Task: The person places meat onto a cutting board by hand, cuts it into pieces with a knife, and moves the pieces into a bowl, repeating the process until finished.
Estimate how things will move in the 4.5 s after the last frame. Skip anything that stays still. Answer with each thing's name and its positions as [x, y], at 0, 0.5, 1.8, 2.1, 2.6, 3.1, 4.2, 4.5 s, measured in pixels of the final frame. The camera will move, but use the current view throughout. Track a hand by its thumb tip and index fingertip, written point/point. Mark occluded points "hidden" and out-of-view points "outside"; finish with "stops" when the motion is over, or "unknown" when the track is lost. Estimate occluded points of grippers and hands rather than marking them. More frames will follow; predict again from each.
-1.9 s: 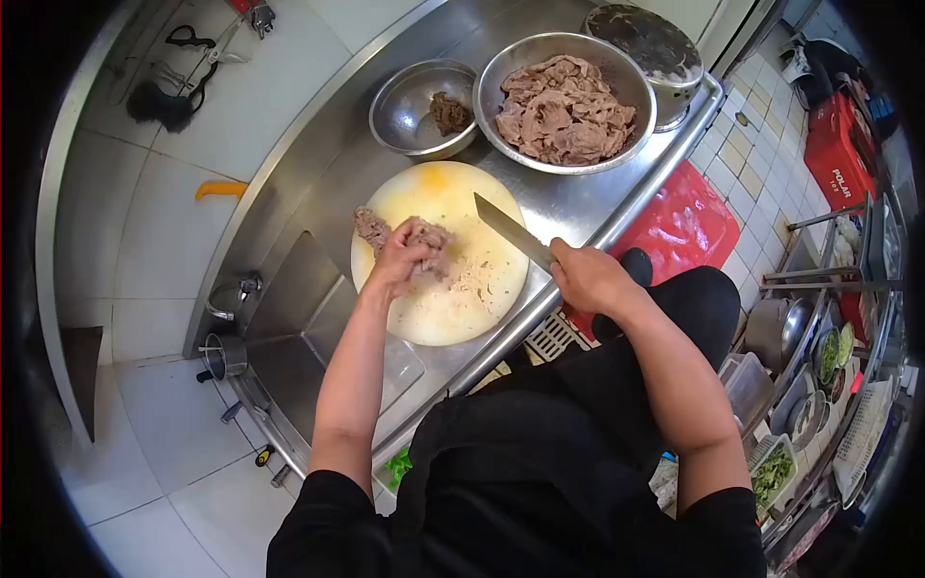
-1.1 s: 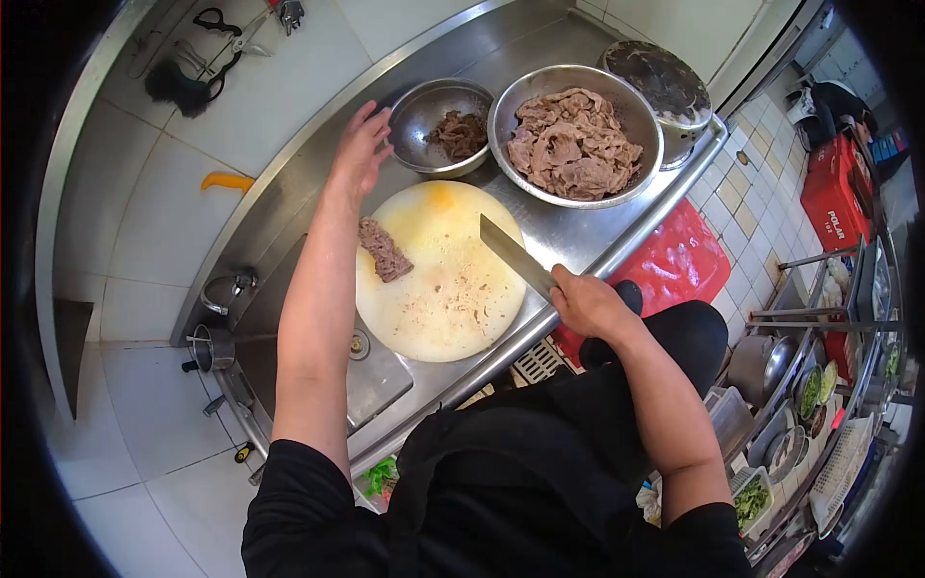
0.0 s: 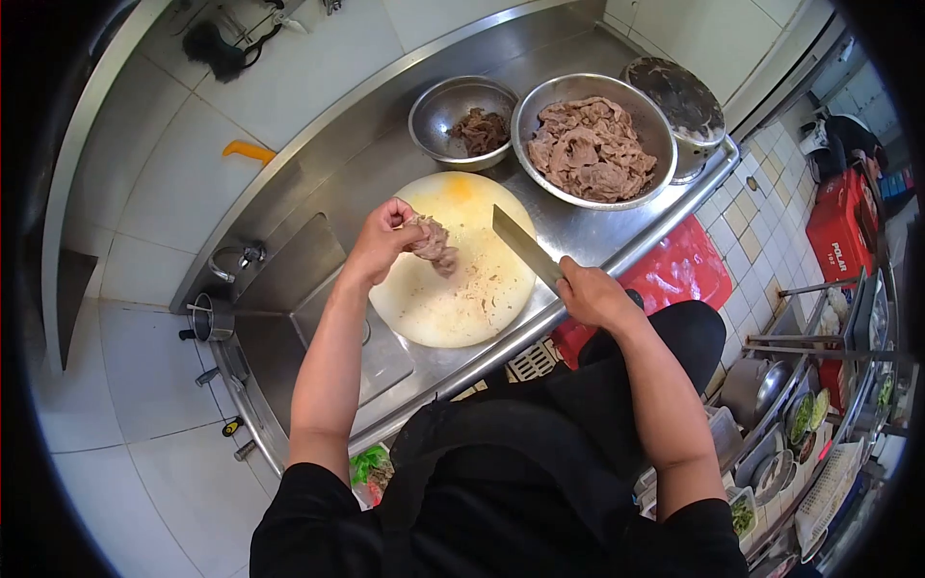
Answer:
steel cleaver knife: [529, 249] [523, 249] [480, 309] [465, 285] [469, 314] [456, 289] [454, 306] [449, 294]
thick strip of cooked meat: [431, 244] [438, 285] [447, 302] [442, 301] [439, 301] [438, 300] [427, 302] [428, 301]
left hand: [426, 232]/[412, 220] [416, 305]/[404, 294] [459, 317]/[460, 297] [458, 318]/[461, 297] [454, 317]/[456, 304] [457, 315]/[455, 304] [449, 315]/[446, 303] [449, 314]/[445, 301]
right hand: [564, 283]/[571, 277] [559, 282]/[566, 276] [523, 360]/[524, 348] [503, 329]/[504, 317] [513, 368]/[513, 357] [495, 333]/[496, 324] [495, 360]/[495, 347] [486, 346]/[486, 332]

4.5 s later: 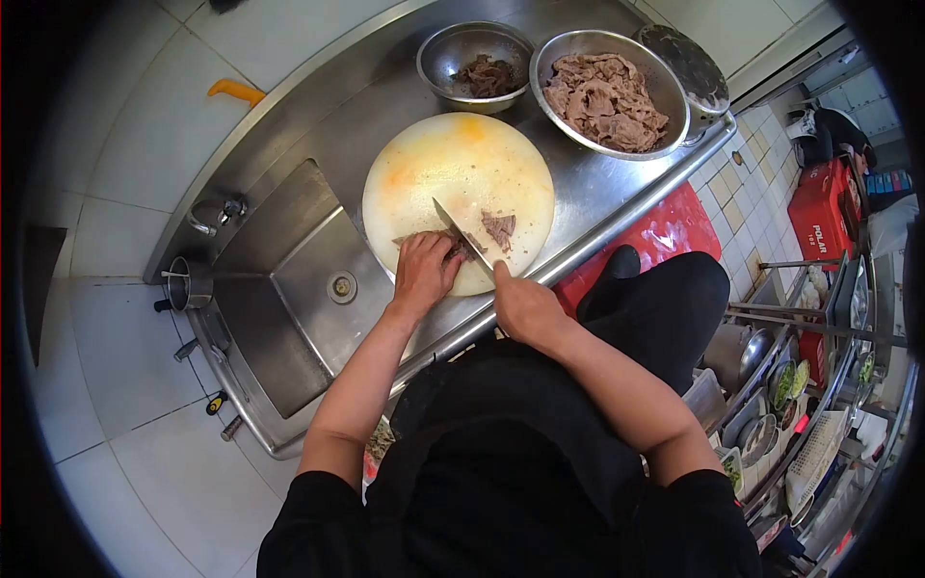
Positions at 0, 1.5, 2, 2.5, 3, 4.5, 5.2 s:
steel cleaver knife: [465, 236] [501, 270] [461, 258] [432, 241] [476, 256] [450, 255] [486, 266]
thick strip of cooked meat: [438, 246] [435, 255] [437, 262] [435, 258] [436, 264] stops
left hand: [461, 259]/[457, 245] [445, 264]/[442, 245] [447, 272]/[442, 254] [448, 271]/[444, 254] [442, 272]/[436, 256] [450, 274]/[448, 260] [449, 277]/[448, 264]
right hand: [507, 292]/[505, 277] [545, 322]/[545, 314] [512, 309]/[514, 297] [484, 285]/[482, 276] [522, 307]/[526, 297] [503, 300]/[504, 294] [530, 307]/[536, 299]

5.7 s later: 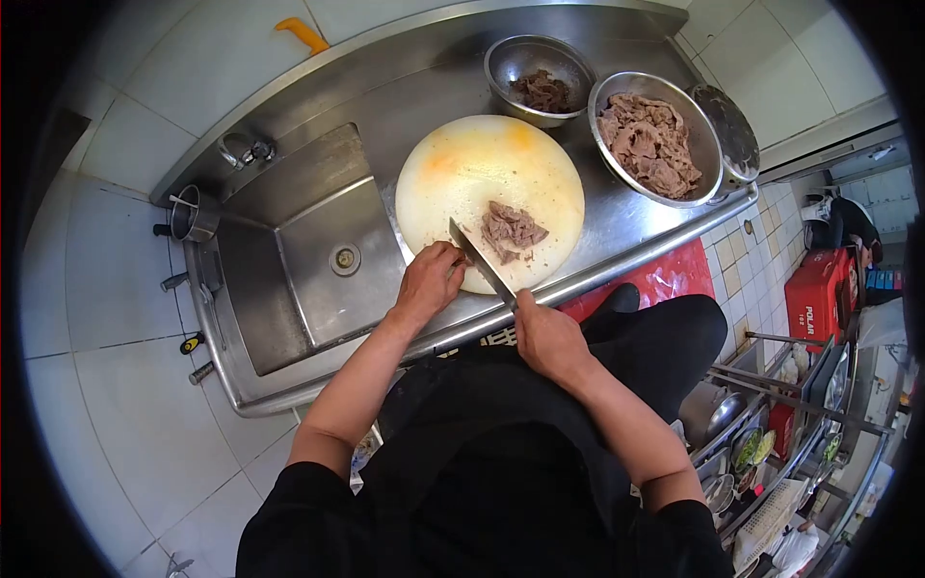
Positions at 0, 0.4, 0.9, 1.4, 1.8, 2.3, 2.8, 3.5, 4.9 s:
steel cleaver knife: [483, 264] [470, 254] [508, 263] [465, 256] [490, 274] [580, 217] [579, 217] [582, 211] [582, 203]
thick strip of cooked meat: [458, 256] [458, 256] [461, 257] [450, 259] [506, 231] [512, 232] [517, 236] [555, 76] hidden
left hand: [463, 268]/[463, 257] [463, 269]/[464, 258] [461, 268]/[458, 254] [459, 268]/[456, 260] [461, 275]/[461, 267] [477, 255]/[519, 200] [502, 246]/[531, 233] [558, 76]/[541, 36] [573, 116]/[573, 122]
right hand: [523, 317]/[528, 311] [510, 309]/[512, 300] [540, 315]/[545, 309] [507, 304]/[512, 298] [531, 317]/[535, 311] [611, 262]/[618, 255] [608, 256]/[611, 250] [611, 250]/[613, 245] [613, 244]/[610, 239]

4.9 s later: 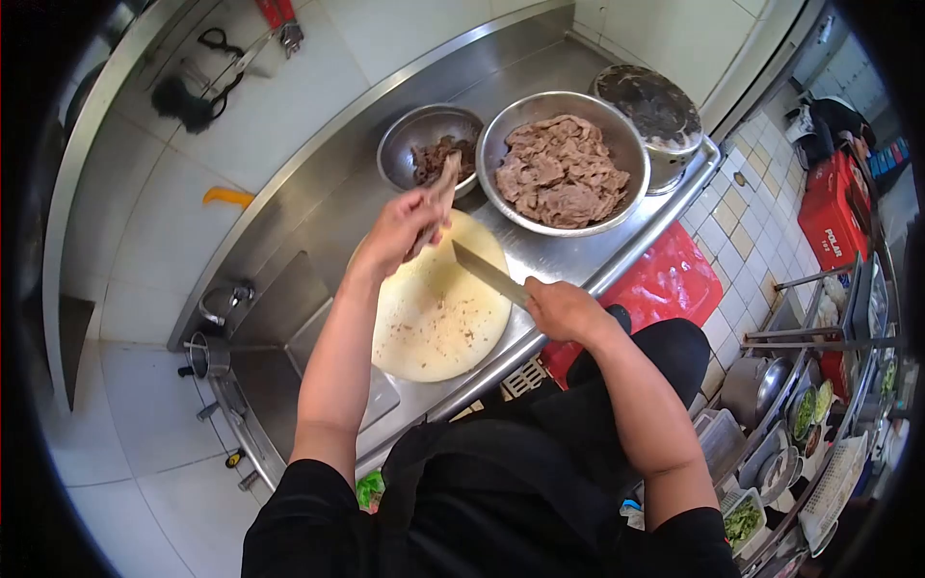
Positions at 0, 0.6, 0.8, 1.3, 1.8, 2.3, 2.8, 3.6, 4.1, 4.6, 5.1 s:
steel cleaver knife: [491, 275] [478, 285] [445, 325] [429, 333] [431, 342] [453, 355] [410, 340] [445, 329] [433, 362] [425, 346] [423, 363]
thin strip of cooked meat: [441, 188] [430, 339] [412, 339] [410, 342] [404, 344] [402, 346] [400, 346] [409, 344] [416, 347] [414, 344] [407, 355]
left hand: [437, 203]/[447, 204] [427, 341]/[415, 334] [436, 349]/[434, 338] [436, 351]/[435, 340] [434, 353]/[431, 341] [430, 353]/[427, 344] [421, 354]/[418, 345] [418, 357]/[424, 346] [421, 355]/[418, 347] [420, 356]/[416, 347] [407, 362]/[406, 350]
right hand: [534, 304]/[535, 296] [519, 315]/[526, 307] [490, 361]/[499, 352] [478, 371]/[478, 362] [480, 384]/[483, 375] [502, 394]/[503, 385] [461, 377]/[460, 366] [488, 371]/[494, 365] [483, 401]/[483, 389] [475, 385]/[476, 375] [476, 401]/[478, 392]

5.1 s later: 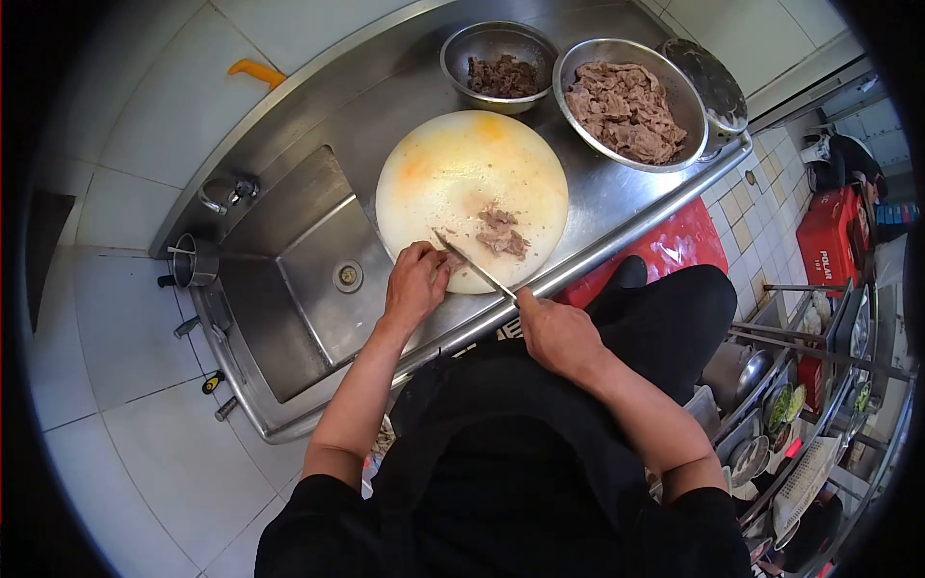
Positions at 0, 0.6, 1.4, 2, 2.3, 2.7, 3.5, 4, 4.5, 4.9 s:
steel cleaver knife: [477, 267] [463, 256] [450, 259] [501, 257] [463, 256] [422, 261] [563, 199] [555, 204] [554, 206] [563, 212]
thin strip of cooked meat: [447, 262] [445, 262] [441, 265] [438, 266] [436, 267] [427, 269] [507, 237] [456, 189] [539, 56] hidden
left hand: [446, 270]/[446, 256] [448, 269]/[445, 255] [438, 268]/[437, 260] [437, 271]/[436, 260] [427, 279]/[429, 268] [427, 278]/[428, 268] [533, 254]/[511, 210] [468, 188]/[466, 181] [557, 55]/[530, 28] [638, 150]/[641, 122]
right hand: [533, 315]/[533, 307] [516, 305]/[516, 294] [503, 306]/[502, 295] [542, 304]/[546, 295] [511, 303]/[515, 294] [479, 298]/[479, 290] [601, 246]/[609, 240] [594, 245]/[598, 242] stops

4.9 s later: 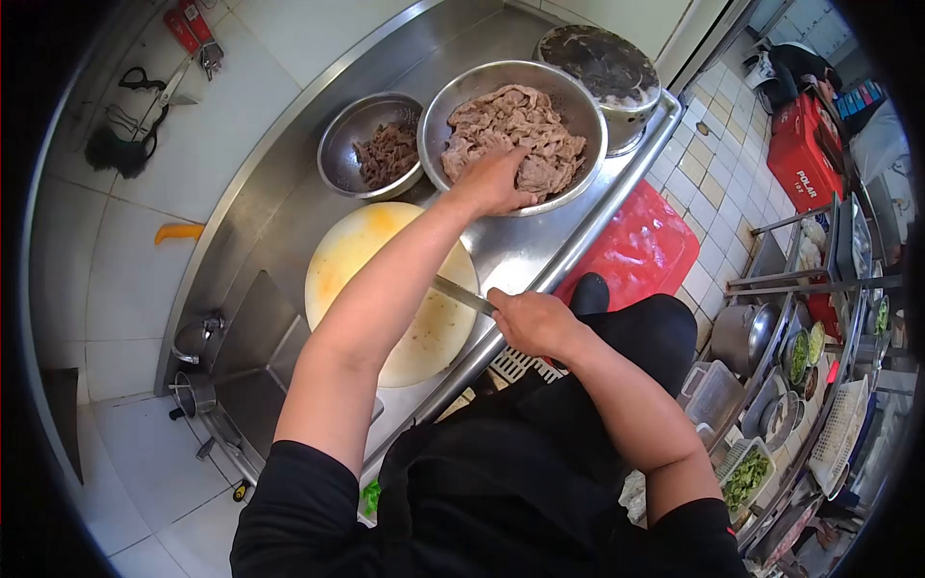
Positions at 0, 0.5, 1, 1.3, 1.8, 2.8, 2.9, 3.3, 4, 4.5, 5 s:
steel cleaver knife: [460, 293] [451, 286] [448, 286] [444, 286] [438, 287] [382, 332] [373, 331] [378, 337] [396, 336] [434, 328] [409, 346]
broad chunk of cooked meat: [517, 171] [468, 132] [383, 212] [393, 318] [390, 329] [407, 333] [407, 334] [408, 336] [410, 336] [408, 353] [391, 360]
left hand: [530, 188]/[525, 153] [452, 111]/[463, 116] [353, 196]/[382, 191] [372, 306]/[387, 323] [370, 322]/[361, 315] [398, 352]/[389, 339] [400, 354]/[390, 340] [405, 355]/[392, 340] [409, 357]/[394, 341] [401, 356]/[394, 340] [376, 363]/[366, 352]
right hand: [503, 315]/[503, 305] [507, 311]/[503, 303] [498, 311]/[500, 301] [495, 313]/[497, 301] [486, 314]/[491, 300] [433, 362]/[436, 351] [428, 362]/[428, 352] [436, 368]/[434, 357] [453, 370]/[448, 360] [482, 363]/[489, 354] [458, 380]/[464, 371]

